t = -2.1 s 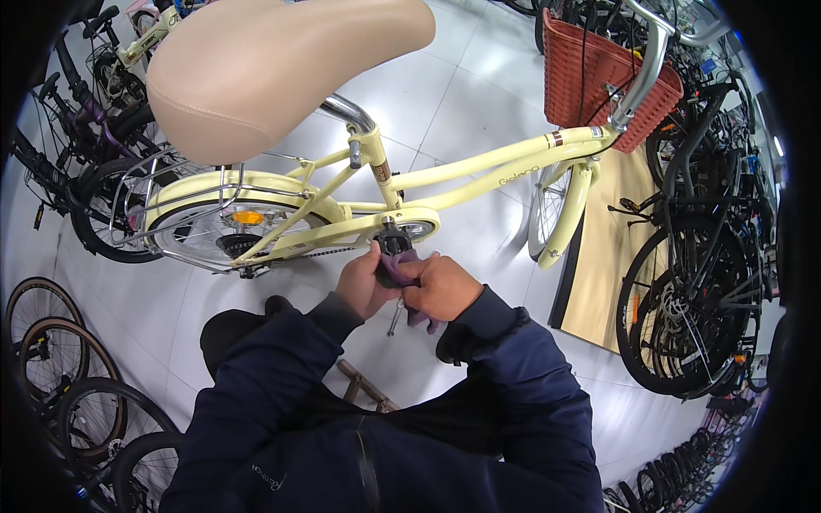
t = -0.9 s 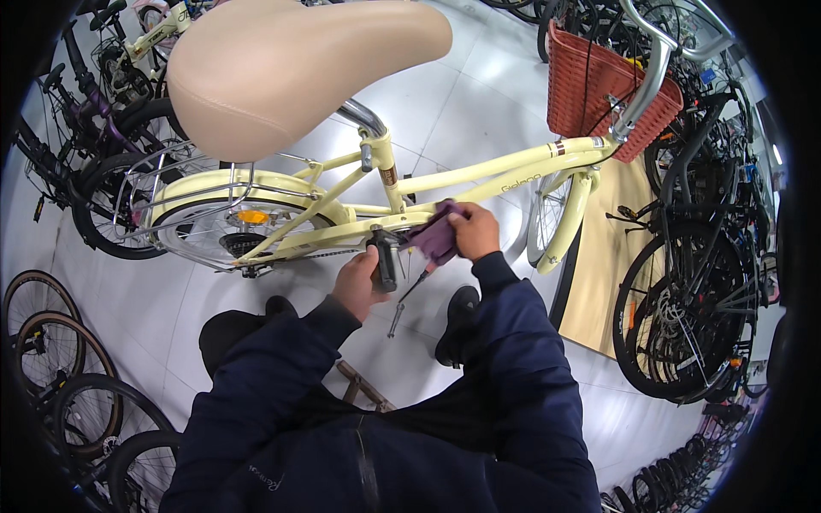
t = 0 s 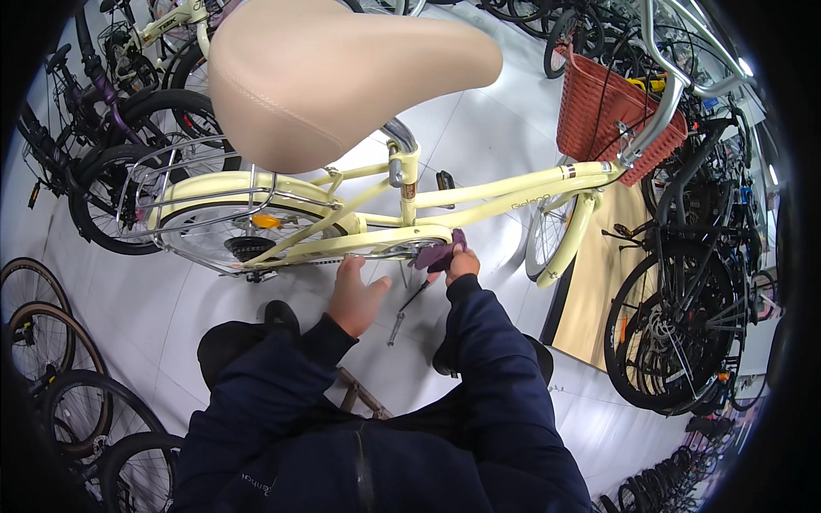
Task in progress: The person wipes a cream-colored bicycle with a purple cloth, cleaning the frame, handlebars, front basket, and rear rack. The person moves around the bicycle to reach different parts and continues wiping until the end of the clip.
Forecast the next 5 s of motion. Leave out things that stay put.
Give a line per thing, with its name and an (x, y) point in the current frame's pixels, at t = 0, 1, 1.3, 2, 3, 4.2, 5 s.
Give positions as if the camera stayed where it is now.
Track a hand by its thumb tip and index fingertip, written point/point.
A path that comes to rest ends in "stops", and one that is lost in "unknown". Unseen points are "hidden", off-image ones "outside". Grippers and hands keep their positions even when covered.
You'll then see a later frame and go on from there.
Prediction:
purple cloth: (437, 255) (406, 263) (409, 267) (394, 267) (282, 226) (336, 244) (424, 167)
left hand: (386, 281)/(362, 262) (408, 307)/(399, 294) (409, 308)/(399, 296) (418, 310)/(413, 299) (277, 231)/(278, 220) (316, 257)/(327, 240) (282, 199)/(251, 158)
right hand: (456, 243)/(451, 242) (431, 251)/(435, 249) (420, 260)/(421, 252) (412, 256)/(410, 256) (502, 165)/(505, 130) (364, 266)/(370, 208) (429, 161)/(422, 161)

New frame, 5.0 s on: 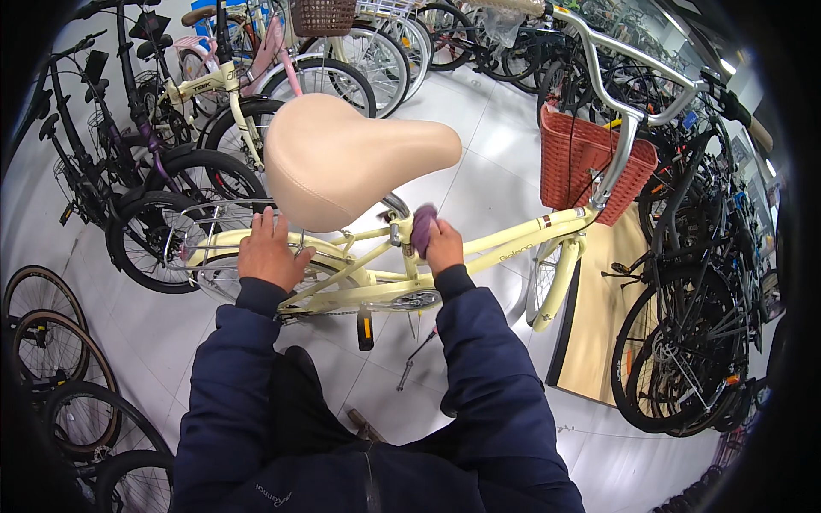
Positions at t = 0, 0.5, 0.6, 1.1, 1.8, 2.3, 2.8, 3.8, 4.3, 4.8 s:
purple cloth: (423, 228) (395, 262) (390, 265) (539, 234) (455, 261) (425, 294) (392, 292) (482, 281) (569, 264) (551, 284)
cream bicycle with red basket: (430, 263) (430, 263) (430, 263) (430, 263) (430, 263) (395, 269) (397, 266) (413, 272) stops
left hand: (307, 253)/(282, 218) (283, 259)/(267, 243) (276, 257)/(258, 242) (249, 243)/(237, 219) (339, 250)/(328, 229) (358, 247)/(354, 239) (355, 243)/(352, 241) (347, 242)/(348, 238) stops
right hand: (427, 223)/(422, 223) (393, 250)/(391, 246) (387, 263)/(388, 254) (541, 249)/(540, 241) (459, 291)/(459, 280) (431, 303)/(434, 295) (387, 278)/(384, 282) (513, 279)/(513, 274) (584, 256)/(586, 258) (557, 293)/(566, 288)

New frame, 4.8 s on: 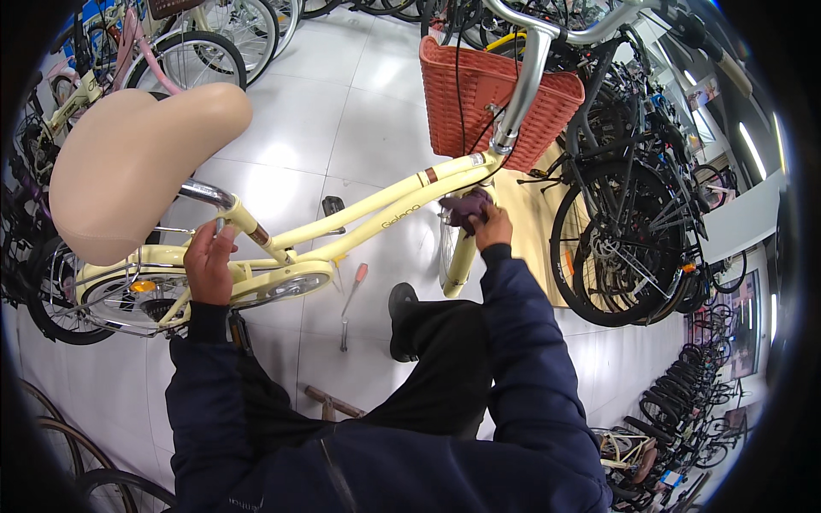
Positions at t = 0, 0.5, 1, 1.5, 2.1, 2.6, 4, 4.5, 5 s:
purple cloth: (466, 208) (490, 233) (495, 148) (507, 105) (504, 136) (445, 164) (652, 49) (682, 137) (637, 245)
cream bicycle with red basket: (314, 235) (317, 235) (320, 231) (318, 233) (314, 236) (316, 238) (323, 236) (334, 249) (330, 249)
left hand: (226, 229)/(229, 224) (227, 229)/(231, 225) (230, 229)/(233, 224) (232, 231)/(234, 226) (234, 231)/(236, 226) (237, 227)/(236, 224) (242, 234)/(230, 221) (235, 232)/(221, 219) (212, 239)/(203, 234)
right hand: (475, 215)/(484, 208) (492, 216)/(499, 210) (512, 123)/(527, 108) (505, 98)/(536, 89) (516, 130)/(528, 114) (452, 163)/(458, 140) (681, 29)/(700, 35) (736, 100)/(741, 97) (706, 182)/(703, 189)

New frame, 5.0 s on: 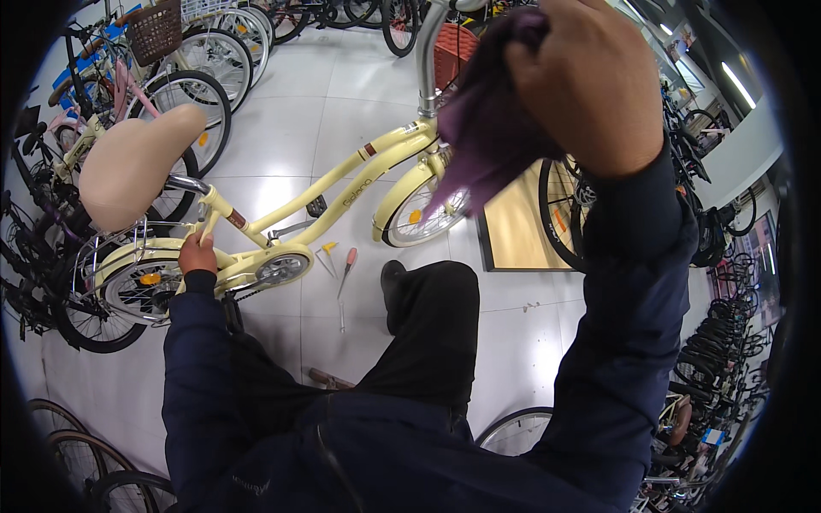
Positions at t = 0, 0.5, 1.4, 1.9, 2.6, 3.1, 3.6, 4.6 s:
purple cloth: (490, 115) (515, 139) (483, 118) (533, 156) (521, 153) (496, 157) (443, 178) (443, 247)
cream bicycle with red basket: (289, 218) (294, 212) (293, 213) (268, 221) (295, 202) (340, 192) (306, 198) (319, 191)
left hand: (207, 235)/(201, 234) (203, 234)/(218, 246) (204, 231)/(214, 235) (235, 212)/(238, 222) (228, 200)/(236, 207) (302, 197)/(306, 202) (356, 183)/(342, 165) (381, 171)/(372, 152)
right hand: (531, 26)/(545, 37) (527, 98)/(522, 69) (496, 81)/(501, 75) (546, 119)/(554, 113) (537, 118)/(547, 114) (521, 134)/(526, 113) (443, 183)/(448, 177) (439, 250)/(452, 245)

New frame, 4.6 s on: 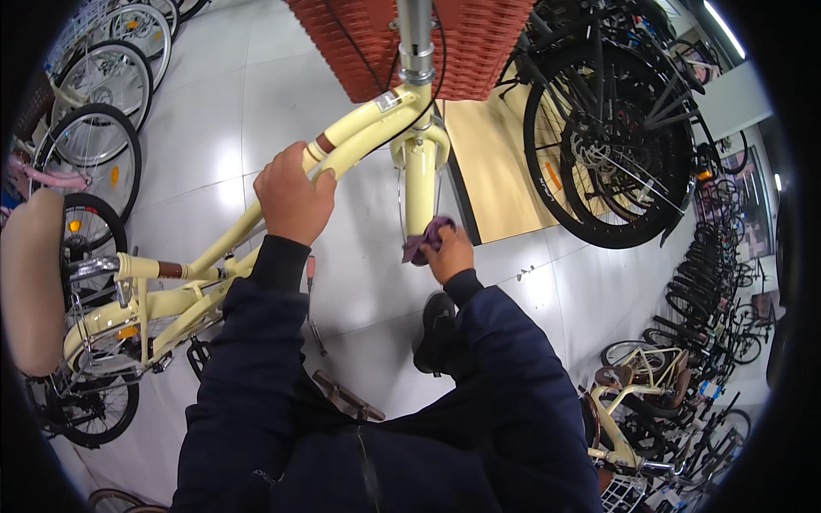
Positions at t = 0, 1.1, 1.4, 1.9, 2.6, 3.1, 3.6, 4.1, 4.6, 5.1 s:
purple cloth: (426, 240) (438, 223) (416, 238) (377, 233) (459, 175) (429, 112) (436, 126) (442, 138) (447, 148) (439, 151)
cream bicycle with red basket: (244, 231) (242, 228) (245, 226) (239, 231) (242, 230) (240, 231) (239, 233) (237, 233) (241, 231) (293, 182)
left hand: (324, 172)/(305, 147) (321, 174)/(300, 147) (320, 174)/(296, 144) (317, 177)/(294, 150) (320, 181)/(298, 148) (322, 185)/(299, 153) (322, 186)/(300, 158) (320, 186)/(299, 160) (315, 184)/(296, 156) (310, 180)/(286, 156)
right hand: (420, 245)/(437, 235) (436, 228)/(435, 233) (419, 218)/(420, 226) (384, 218)/(382, 226) (471, 164)/(468, 161) (422, 112)/(413, 111) (409, 121)/(400, 119) (405, 104)/(398, 101) (458, 141)/(451, 141) (434, 143)/(428, 145)

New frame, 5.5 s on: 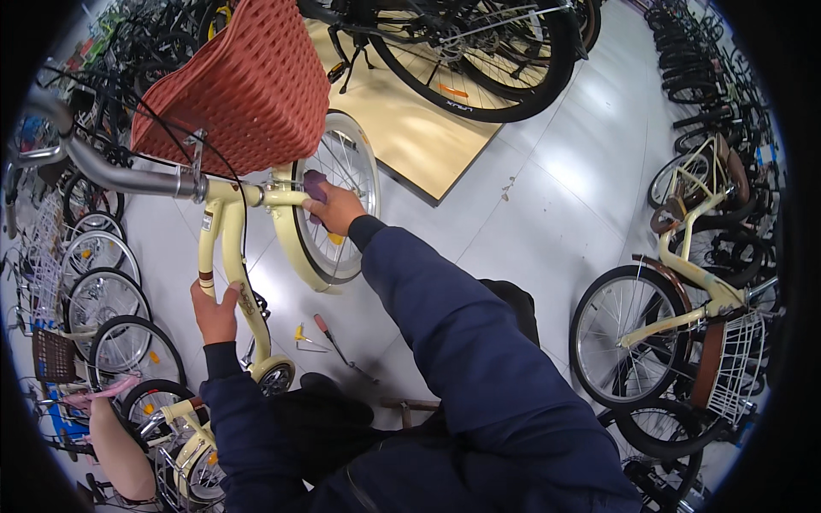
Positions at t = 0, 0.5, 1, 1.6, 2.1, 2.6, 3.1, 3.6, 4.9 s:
purple cloth: (314, 189) (317, 230) hidden hidden hidden hidden (304, 260) (280, 197) (288, 223)
cream bicycle with red basket: (233, 267) (235, 291) stops
left hand: (230, 286)/(203, 274) (142, 183)/(142, 181) (162, 178)/(161, 179) (166, 174)/(163, 180) stops
right hand: (306, 204)/(314, 195) (313, 231)/(313, 217) (298, 206)/(289, 181) (320, 182)/(316, 159) (316, 223)/(301, 194) (278, 220)/(275, 177) (312, 230)/(316, 216) (288, 218)/(287, 191) (290, 228)/(297, 200)

